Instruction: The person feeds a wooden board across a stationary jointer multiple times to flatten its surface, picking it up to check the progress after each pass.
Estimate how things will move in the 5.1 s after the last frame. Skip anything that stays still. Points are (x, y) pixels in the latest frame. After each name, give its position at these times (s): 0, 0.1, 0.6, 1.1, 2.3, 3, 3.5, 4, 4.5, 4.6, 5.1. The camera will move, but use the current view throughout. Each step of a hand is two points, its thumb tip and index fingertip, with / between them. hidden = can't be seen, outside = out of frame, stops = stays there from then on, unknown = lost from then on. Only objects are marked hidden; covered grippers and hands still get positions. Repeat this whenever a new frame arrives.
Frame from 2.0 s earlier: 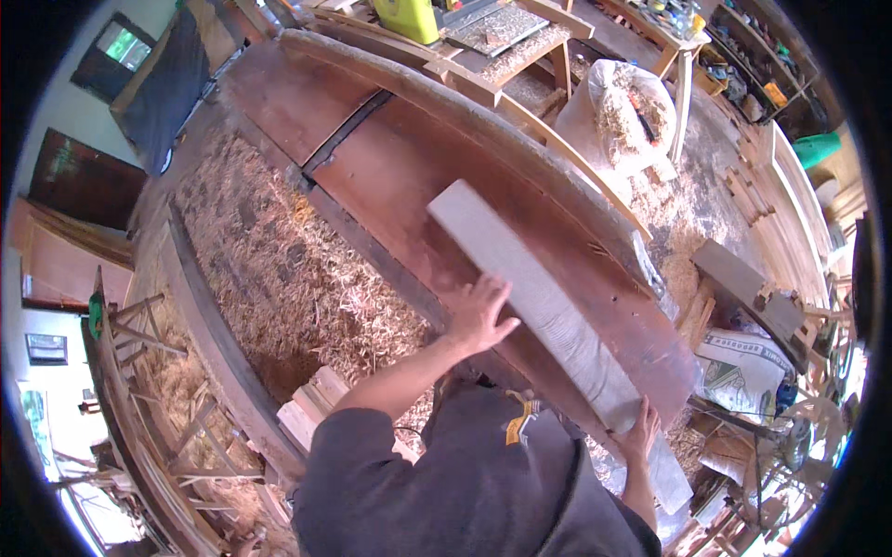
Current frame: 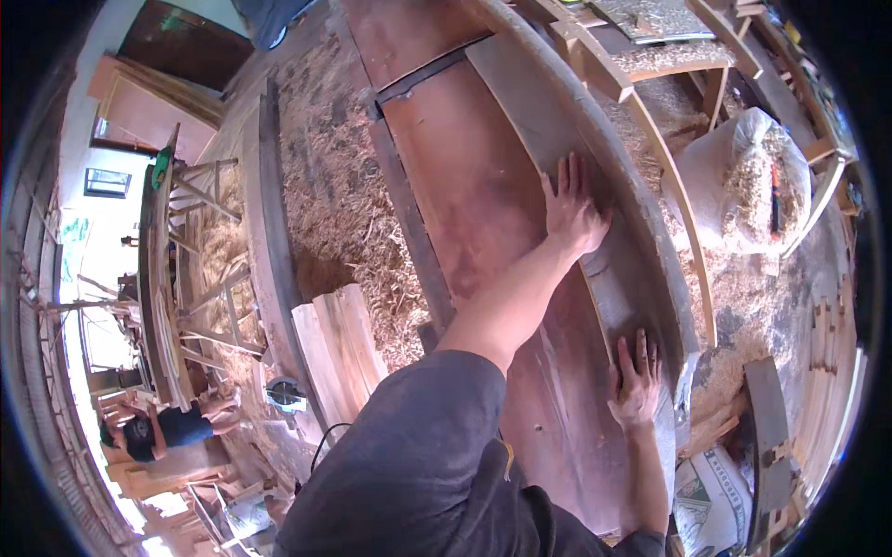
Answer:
long pale wooden board: (606, 248) (586, 227) (581, 203) (567, 157) (514, 91) (500, 72) (489, 53) (477, 48) (472, 50) (469, 51) (476, 56)
left hand: (608, 206)/(578, 162) (601, 191)/(570, 148) (585, 155)/(553, 118) (562, 109)/(532, 81) (537, 138)/(511, 117) (405, 169)/(389, 177) (411, 174)/(391, 175) (412, 177)/(393, 179) (415, 182)/(394, 184) stops
right hand: (615, 370)/(623, 341) (611, 355)/(619, 327) (601, 314)/(609, 287) unknown

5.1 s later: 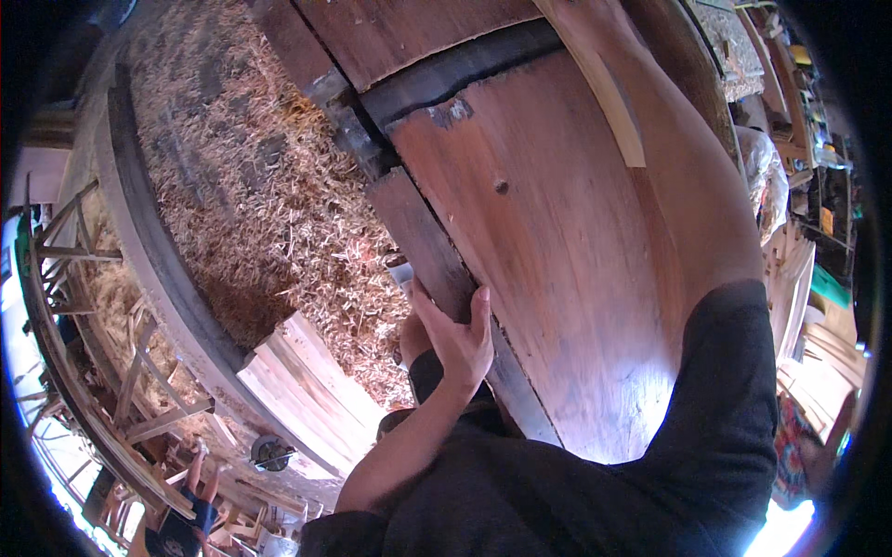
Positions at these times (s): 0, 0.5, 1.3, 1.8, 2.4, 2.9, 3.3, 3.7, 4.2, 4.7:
long pale wooden board: (569, 35) (573, 21) outside outside (244, 214) hidden hidden outside (538, 533) (437, 509)
left hand: (483, 289)/(420, 273) (496, 299)/(425, 279) (513, 316)/(446, 290) (461, 303)/(424, 270) (393, 484)/(380, 446) outside unknown
right hand: outside outside outside outside (429, 441)/(383, 420) outside unknown

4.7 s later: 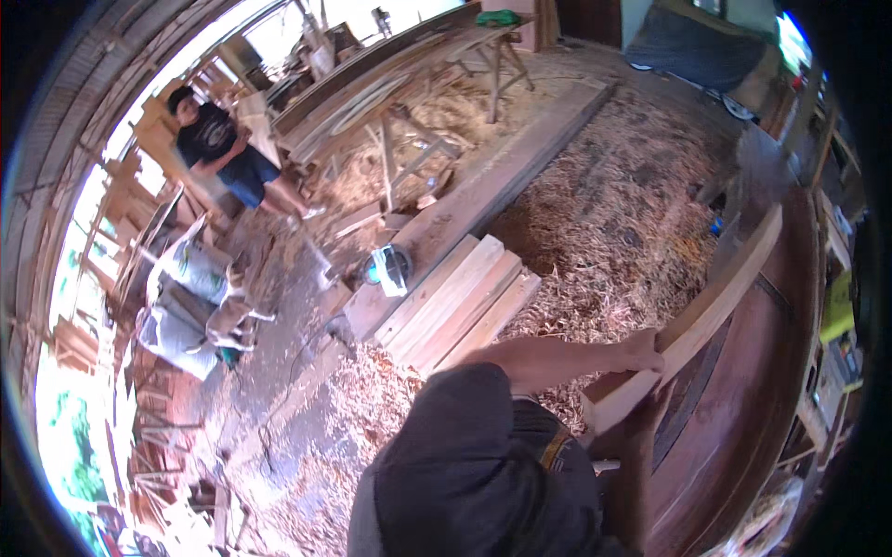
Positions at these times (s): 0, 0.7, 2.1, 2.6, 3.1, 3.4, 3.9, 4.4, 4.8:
long pale wooden board: (704, 315) (574, 371) (652, 520) (699, 507) (726, 483) (740, 458) (754, 430) (759, 423) (764, 405)
left hand: (664, 370)/(659, 343) (437, 318)/(461, 303) (691, 465)/(710, 441) (733, 473)/(748, 443) (756, 446)/(768, 416) (767, 425)/(776, 397) (779, 396)/(787, 370) (776, 395)/(778, 377) (782, 383)/(788, 363)
right hand: (677, 381)/(652, 364) (637, 410)/(621, 376) outside outside (672, 540)/(687, 534) (690, 522)/(702, 514) (714, 493)/(724, 486) (723, 483)/(732, 476) (729, 468)/(741, 456)

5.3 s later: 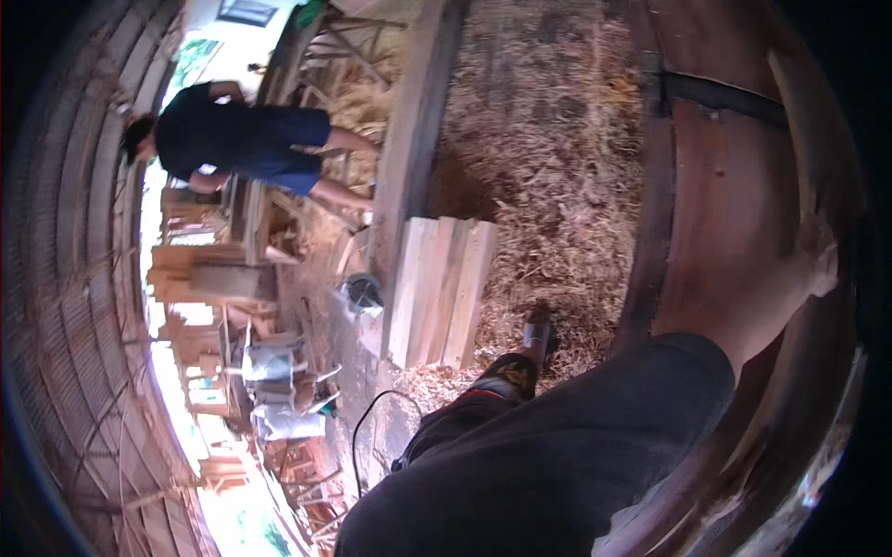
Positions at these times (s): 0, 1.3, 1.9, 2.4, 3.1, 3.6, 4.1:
long pale wooden board: (811, 313) (800, 196) (790, 135) (778, 97) (763, 77) (769, 94) (772, 89)
left hand: (828, 246)/(824, 207) (807, 118)/(791, 71) (786, 59)/(765, 21) (763, 23)/outside outside outside outside
right hand: (741, 454)/(764, 436) (781, 343)/(795, 317) (791, 264)/(801, 236) (786, 173)/(791, 151) (770, 85)/(770, 66) (755, 40)/(754, 26) (730, 1)/(737, 1)

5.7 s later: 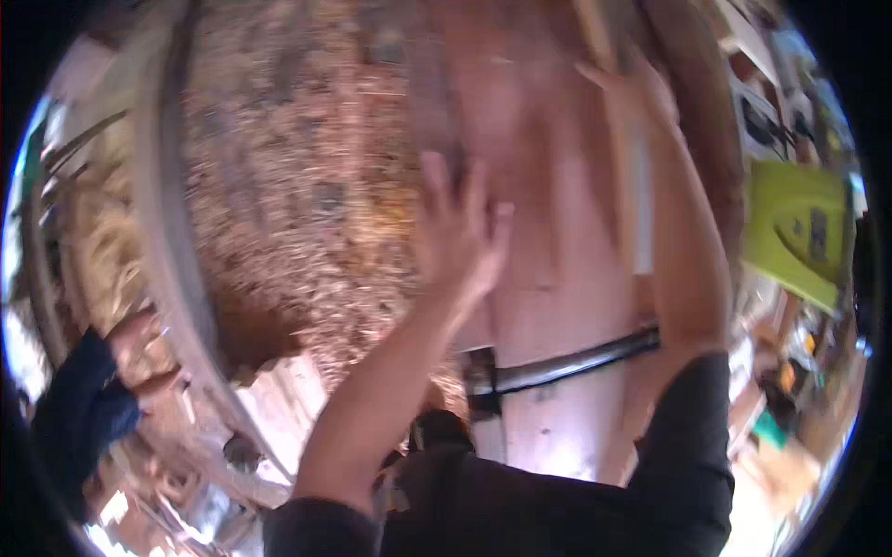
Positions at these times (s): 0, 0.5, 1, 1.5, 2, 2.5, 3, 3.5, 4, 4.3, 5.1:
long pale wooden board: (613, 49) (496, 151) (480, 396) (507, 377) (524, 495) (523, 531) (524, 529) (522, 530) (519, 494) (522, 473) (529, 360)
left hand: (511, 207)/(485, 161) (463, 335)/(442, 253) (458, 515)/(452, 478) (398, 499)/(398, 492) (462, 519)/(453, 500) (534, 533)/(515, 532) (536, 530)/(515, 530) (540, 515)/(514, 499) (523, 495)/(517, 467) (516, 488)/(513, 469) (515, 491)/(518, 480)
right hand: (628, 99)/(643, 75) (585, 182)/(581, 154) (521, 440)/(528, 400) (549, 478)/(566, 472) (514, 543)/(524, 544) outside outside/(526, 556) outside/(530, 555) (520, 536)/(536, 533) (524, 519)/(543, 515) (542, 390)/(557, 364)

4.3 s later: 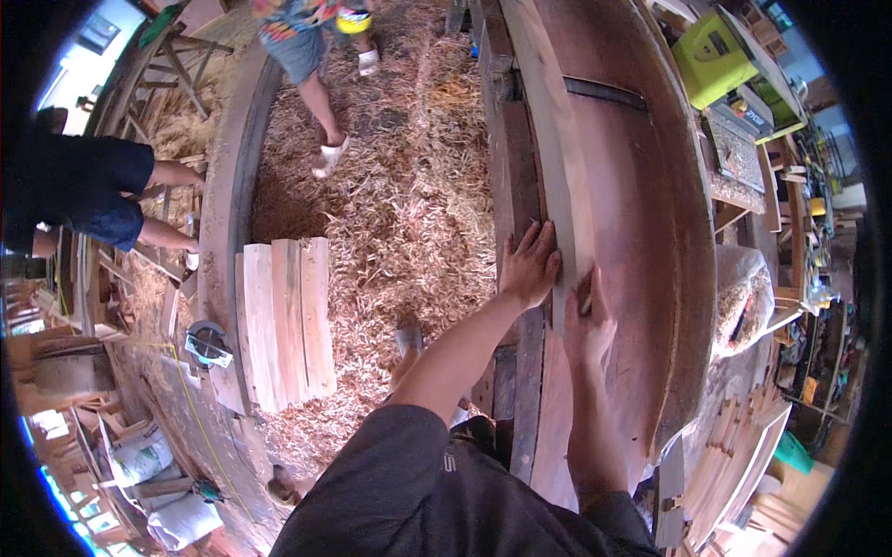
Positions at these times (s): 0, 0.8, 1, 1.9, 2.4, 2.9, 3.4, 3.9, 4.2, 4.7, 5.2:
long pale wooden board: (549, 111) (527, 29) (522, 27) (563, 194) (572, 359) (574, 320) (585, 271) (584, 220) (566, 187) (559, 142) (540, 87)
left hand: (556, 254)/(548, 224) (556, 275)/(556, 242) (557, 277)/(557, 246) (556, 229)/(544, 210) (590, 403)/(556, 365) (598, 350)/(559, 309) (607, 248)/(562, 206) (604, 166)/(560, 152) (584, 157)/(556, 161) (584, 163)/(560, 169) (563, 219)/(549, 195)
right hand: (577, 292)/(601, 264) (541, 52)/(548, 51) (537, 35)/(542, 33) (570, 394)/(595, 373) outside/(550, 546) (537, 544)/(559, 529) (554, 501)/(578, 481) (567, 452)/(590, 430) (570, 412)/(592, 387) (574, 334)/(597, 308) (571, 205)/(592, 181)

